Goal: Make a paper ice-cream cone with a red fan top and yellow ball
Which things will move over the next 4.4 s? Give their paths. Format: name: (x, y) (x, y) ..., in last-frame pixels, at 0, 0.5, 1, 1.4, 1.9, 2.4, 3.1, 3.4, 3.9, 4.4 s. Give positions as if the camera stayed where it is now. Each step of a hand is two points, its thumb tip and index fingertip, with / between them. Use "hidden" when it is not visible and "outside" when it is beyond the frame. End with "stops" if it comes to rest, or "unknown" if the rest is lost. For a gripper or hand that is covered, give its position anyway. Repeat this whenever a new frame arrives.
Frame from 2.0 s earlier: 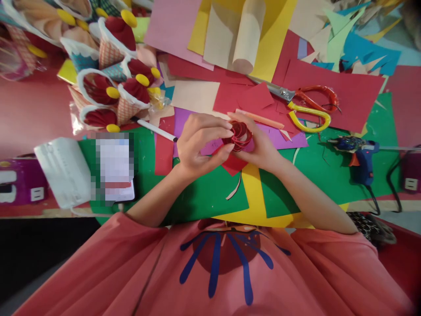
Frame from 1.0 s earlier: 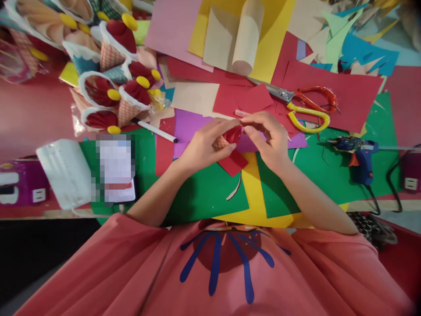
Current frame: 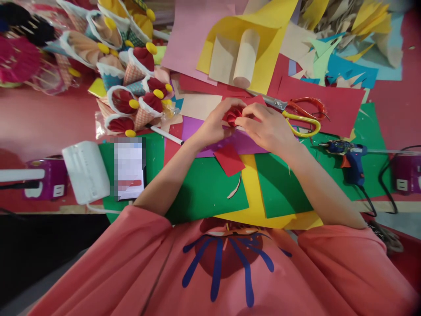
checkered paper cone with red fan top: (234, 116) (235, 112) (233, 125) (235, 126) (245, 129) (253, 127) (241, 137) (236, 140) (248, 117) (249, 118)
clear plastic bag of yellow clay: (168, 107) (168, 107) (168, 107) (168, 107) (168, 107) (178, 108) (196, 106) (196, 110) (206, 115) (240, 133)
orange pen: (263, 130) (263, 130) (263, 130) (263, 130) (263, 130) hidden hidden (268, 119) (254, 102) (256, 104)
left hand: (240, 126)/(245, 107) (246, 129)/(245, 98) (238, 137)/(236, 103) (240, 141)/(233, 102) (207, 110)/(207, 93) (180, 116)/(187, 96) (196, 105)/(193, 91) (190, 102)/(191, 95) (199, 106)/(197, 103) (235, 138)/(235, 122)
right hand: (240, 124)/(232, 124) (260, 109)/(251, 110) (236, 142)/(232, 115) (235, 142)/(235, 112) (238, 145)/(244, 115) (247, 137)/(252, 113) unknown

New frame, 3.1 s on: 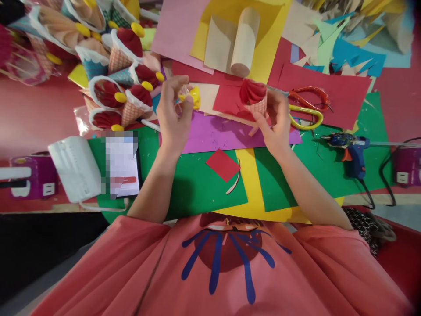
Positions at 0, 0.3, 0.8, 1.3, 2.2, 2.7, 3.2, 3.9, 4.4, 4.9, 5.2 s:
checkered paper cone with red fan top: (240, 130) (235, 134) (247, 108) stops
clear plastic bag of yellow clay: (191, 97) (191, 101) (202, 107) (239, 126) (233, 127) (227, 131) (230, 124) (231, 132) (233, 133) (235, 134) (237, 135)
orange pen: hidden (270, 110) (254, 92) stops
left hand: (191, 95)/(188, 80) (184, 92)/(185, 84) (195, 96)/(193, 94) (234, 131)/(233, 114) (234, 130)/(231, 130) (236, 128)/(234, 126) (232, 126)/(230, 117) (237, 136)/(230, 129) (240, 136)/(231, 129) (243, 139)/(234, 135) (242, 138)/(238, 138)

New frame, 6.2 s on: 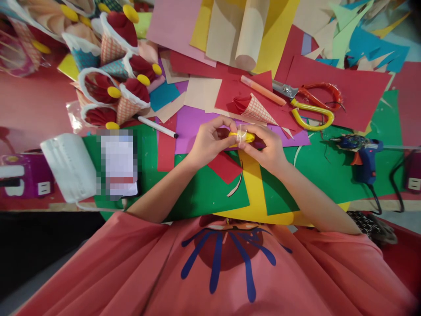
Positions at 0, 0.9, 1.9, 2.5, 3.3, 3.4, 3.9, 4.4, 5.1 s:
clear plastic bag of yellow clay: (241, 137) (215, 109) (173, 93) stops
small yellow clay ball: hidden (312, 95) (248, 136) (244, 141) (244, 142) (243, 142) (241, 141) (243, 143) (245, 141)
left hand: (247, 139)/(234, 133) (217, 108)/(210, 108) (250, 152)/(254, 124) (251, 154)/(253, 129) (250, 153)/(252, 135) (248, 150)/(250, 137) (248, 150)/(248, 138) (248, 154)/(250, 137) (247, 157)/(255, 134)
right hand: (238, 144)/(234, 131) (307, 93)/(296, 99) (248, 136)/(245, 131) (246, 140)/(238, 143) (248, 140)/(236, 142) (251, 136)/(236, 140) (248, 137)/(236, 141) (247, 143)/(237, 142) (246, 143)/(240, 143)

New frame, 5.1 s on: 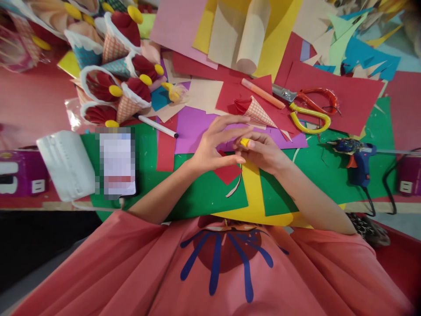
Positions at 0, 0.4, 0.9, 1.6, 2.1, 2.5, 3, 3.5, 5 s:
small yellow clay ball: (245, 142) (231, 122) (232, 121) (232, 120) (237, 121) (239, 121) (236, 126) (240, 126) hidden
left hand: (247, 158)/(255, 136) (234, 118)/(240, 118) (200, 95)/(241, 109) (188, 87)/(243, 120) (199, 89)/(250, 127) (199, 91)/(250, 129) (199, 89)/(247, 127) (207, 99)/(246, 113) (211, 105)/(246, 114)
right hand: (247, 144)/(240, 144) (248, 138)/(241, 120) (229, 157)/(223, 122) (236, 154)/(228, 119) (241, 153)/(231, 118) (243, 149)/(234, 117) (242, 152)/(229, 127) (233, 155)/(227, 119) (227, 158)/(221, 124)

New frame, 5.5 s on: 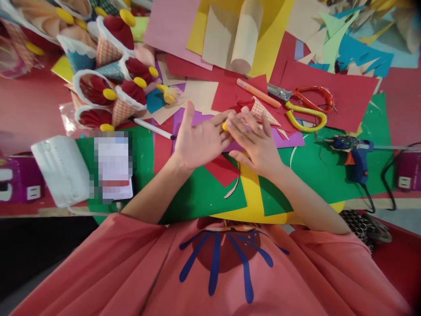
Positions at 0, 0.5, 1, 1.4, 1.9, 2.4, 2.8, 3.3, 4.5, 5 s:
checkered paper cone with red fan top: (258, 109) (258, 109) (258, 109) (254, 111) (246, 124) (240, 141) (241, 144) (232, 149) stops
small yellow clay ball: (225, 126) (226, 137) (232, 127) (214, 133) (212, 120) (215, 114) (221, 116) (226, 117) (232, 120) (230, 126)
left hand: (202, 102)/(237, 109) (210, 108)/(242, 114) (227, 122)/(244, 116) (218, 108)/(229, 120) (216, 104)/(216, 111) (213, 101)/(214, 107) (220, 109)/(219, 108) (215, 104)/(224, 109) (218, 117)/(233, 115) (228, 121)/(232, 114)
right hand: (225, 156)/(216, 125) (222, 161)/(209, 140) (248, 133)/(249, 95) (249, 122)/(257, 96) (244, 137)/(242, 103) (232, 157)/(233, 129) (231, 160)/(231, 133) (230, 152)/(229, 140) (233, 148)/(230, 135) (231, 152)/(229, 135)

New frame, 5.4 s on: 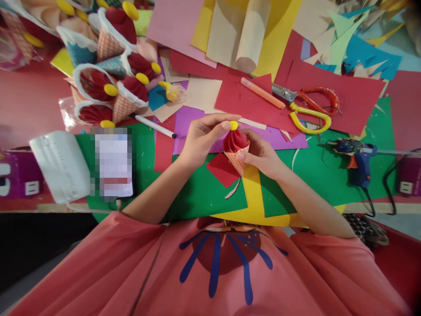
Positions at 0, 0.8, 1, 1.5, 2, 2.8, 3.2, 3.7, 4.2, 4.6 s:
small yellow clay ball: (234, 126) (230, 133) (231, 131) (233, 132) (234, 130) (228, 134) (227, 135) (235, 130) (232, 131) (231, 128)
left hand: (232, 119)/(234, 118) (225, 125)/(233, 129) (226, 125)/(235, 127) (228, 125)/(238, 128) (236, 126)/(241, 125) (221, 110)/(240, 127) (224, 116)/(244, 123) (229, 121)/(239, 117) (226, 121)/(237, 124) (221, 121)/(236, 117)
right hand: (234, 154)/(231, 135) (237, 163)/(226, 139) (236, 163)/(226, 139) (237, 161)/(229, 137) (227, 163)/(228, 137) (228, 166)/(225, 139) (225, 165)/(225, 139) (225, 162)/(236, 137) (235, 151)/(232, 130) (229, 157)/(234, 133)

